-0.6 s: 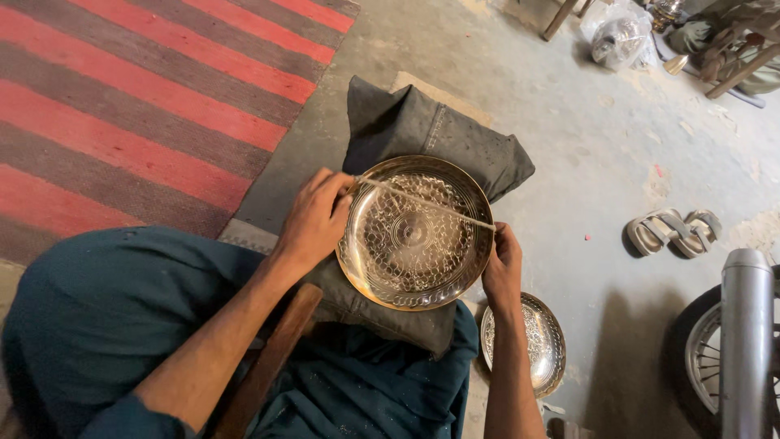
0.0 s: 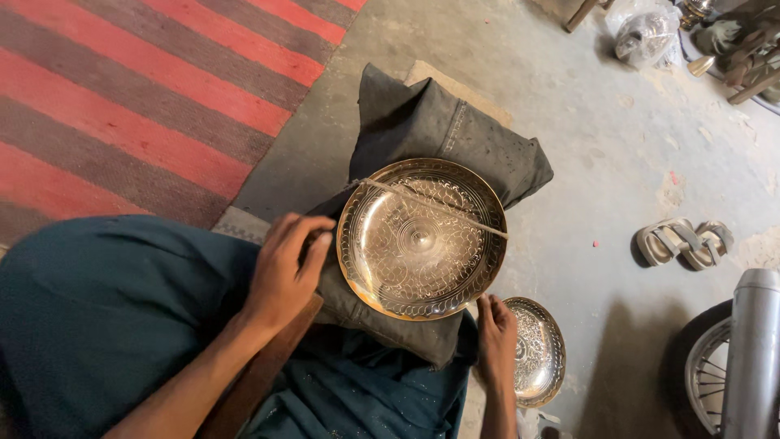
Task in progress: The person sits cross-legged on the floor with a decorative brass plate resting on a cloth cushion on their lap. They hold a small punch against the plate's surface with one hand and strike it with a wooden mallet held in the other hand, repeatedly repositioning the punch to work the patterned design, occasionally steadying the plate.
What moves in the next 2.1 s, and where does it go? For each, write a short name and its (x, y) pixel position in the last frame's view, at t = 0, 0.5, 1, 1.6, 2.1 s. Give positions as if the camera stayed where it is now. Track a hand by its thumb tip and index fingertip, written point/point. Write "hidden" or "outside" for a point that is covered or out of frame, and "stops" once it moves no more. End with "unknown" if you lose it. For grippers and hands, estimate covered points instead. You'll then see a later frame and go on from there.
wooden mallet stick: (263, 370) (272, 372) (287, 338) (314, 300) (314, 285)
small metal punch with red grip: hidden (468, 282) (407, 257) (406, 263) (404, 268)
left hand: (325, 239)/(326, 225) (279, 408)/(256, 345) (297, 385)/(273, 318) (310, 330)/(306, 274) (305, 300)/(324, 253)
right hand: (481, 295)/(473, 302) (483, 267)/(479, 256) (408, 262)/(405, 250) (407, 266)/(401, 249) (402, 270)/(396, 257)

